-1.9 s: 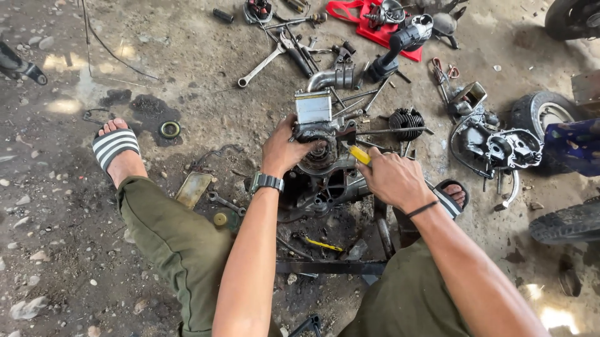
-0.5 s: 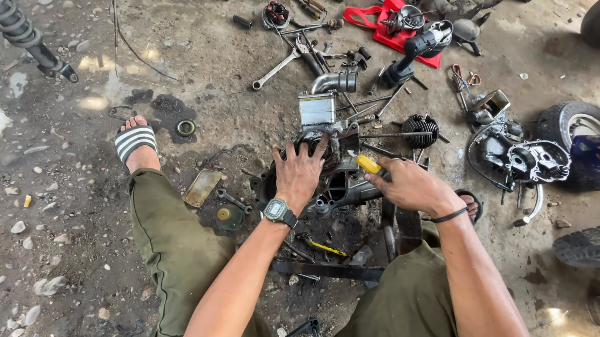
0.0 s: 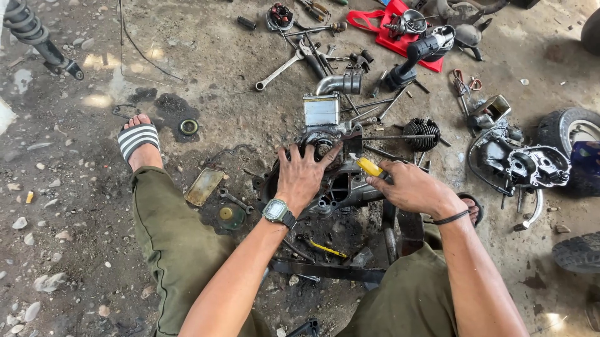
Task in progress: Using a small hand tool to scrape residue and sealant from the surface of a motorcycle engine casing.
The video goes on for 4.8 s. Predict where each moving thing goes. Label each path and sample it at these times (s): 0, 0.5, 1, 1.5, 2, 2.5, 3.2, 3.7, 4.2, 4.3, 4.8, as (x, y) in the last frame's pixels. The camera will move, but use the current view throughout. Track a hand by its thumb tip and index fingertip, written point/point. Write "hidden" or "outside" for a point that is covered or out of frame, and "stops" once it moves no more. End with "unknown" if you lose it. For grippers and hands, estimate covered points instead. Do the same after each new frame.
yellow utility knife: (371, 168) (373, 167) (372, 167) (373, 166) (375, 164) (375, 163) (362, 196) (369, 186) (359, 163) (358, 163) (339, 178)
left hand: (318, 166)/(339, 145) (319, 175)/(310, 177) (297, 188)/(302, 142) (313, 203)/(311, 171) (332, 178)/(339, 146) (329, 179)/(343, 156) (344, 186)/(345, 188) (312, 175)/(313, 194) (323, 162)/(288, 130) (328, 154)/(297, 131) (311, 178)/(296, 135)
right hand: (369, 178)/(377, 181) (370, 178)/(381, 188) (371, 178)/(380, 181) (372, 182)/(379, 185) (375, 176)/(382, 178) (375, 175)/(382, 178) (366, 207)/(365, 195) (369, 194)/(374, 185) (357, 171)/(365, 166) (359, 171)/(368, 167) (342, 184)/(339, 155)

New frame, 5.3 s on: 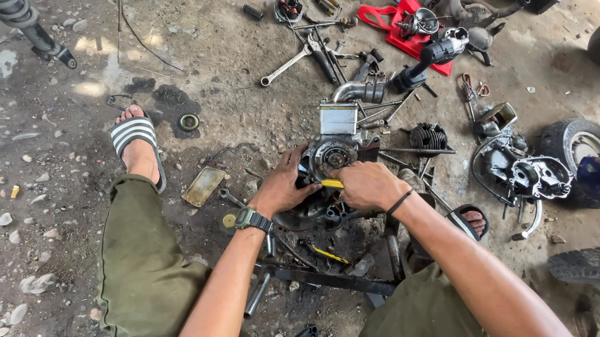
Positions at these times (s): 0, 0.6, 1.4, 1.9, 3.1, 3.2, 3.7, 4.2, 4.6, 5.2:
yellow utility knife: (337, 184) (337, 184) (347, 173) (334, 172) (334, 174) stops
left hand: (315, 187)/(305, 144) (320, 185)/(304, 146) (325, 187)/(303, 148) (323, 172)/(310, 145) (321, 178)/(306, 151) stops
right hand: (345, 192)/(340, 182) (346, 193)/(337, 179) (346, 181)/(354, 177) (333, 176)/(344, 175) (333, 177)/(342, 174) (333, 176)/(343, 174) (333, 176)/(340, 174) (334, 177)/(343, 177) (333, 175)/(341, 177) (332, 176)/(346, 183)

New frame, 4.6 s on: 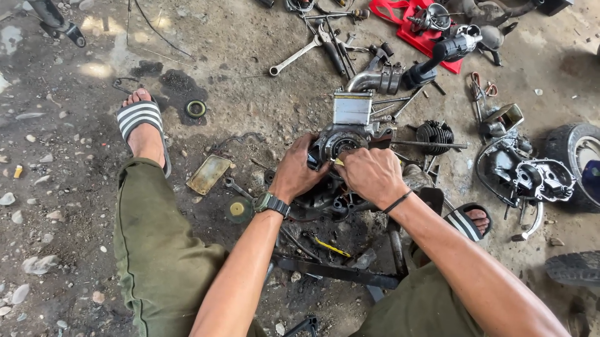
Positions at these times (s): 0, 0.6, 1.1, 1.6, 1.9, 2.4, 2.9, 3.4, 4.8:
yellow utility knife: (340, 163) (340, 165) (338, 163) (341, 165) (341, 164) (357, 159) (380, 169) (392, 164) (393, 161)
left hand: (330, 165)/(318, 140) (329, 166)/(317, 141) (328, 168)/(318, 142) (330, 169)/(317, 143) (331, 167)/(318, 143) (330, 165)/(316, 145) (326, 183)/(325, 154) (328, 190)/(329, 177) (357, 187)/(367, 178)
right hand: (344, 167)/(350, 169) (343, 167)/(356, 175) (343, 166)/(355, 175) (343, 169)/(357, 176) (342, 166)/(356, 174) (361, 166)/(364, 161) (381, 176)/(381, 166) (392, 170)/(389, 161) (392, 164)/(389, 157)

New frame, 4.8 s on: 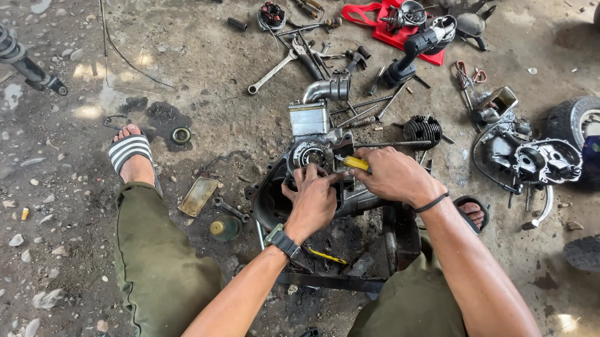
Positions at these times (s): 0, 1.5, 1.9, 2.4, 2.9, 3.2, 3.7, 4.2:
yellow utility knife: (358, 164) (364, 167) (355, 183) (353, 184) (353, 183) (362, 170) (365, 173) (350, 171)
left hand: (329, 193)/(340, 183) (363, 213)/(361, 215) (334, 189)/(332, 184) (306, 174)/(313, 178) (317, 193)/(328, 186) (295, 179)/(299, 185) (263, 159)/(258, 171) (304, 171)/(287, 147)
right hand: (356, 167)/(356, 160) (358, 176)/(357, 167) (345, 191)/(351, 180) (346, 193)/(350, 176) (350, 194)/(341, 173) (362, 184)/(352, 158) (358, 185)/(360, 179) (346, 179)/(354, 175)

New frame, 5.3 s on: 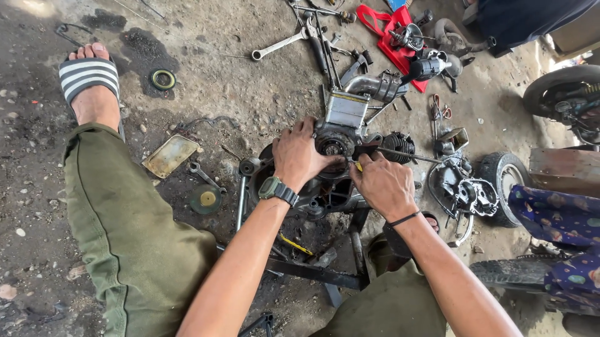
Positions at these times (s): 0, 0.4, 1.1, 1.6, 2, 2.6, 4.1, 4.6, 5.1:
left hand: (341, 157)/(313, 124) (332, 151)/(323, 121) (323, 149)/(324, 119) (320, 148)/(323, 120) (324, 148)/(324, 120) (326, 148)/(325, 120) (319, 149)/(324, 119) (327, 149)/(325, 120) (328, 150)/(325, 121)

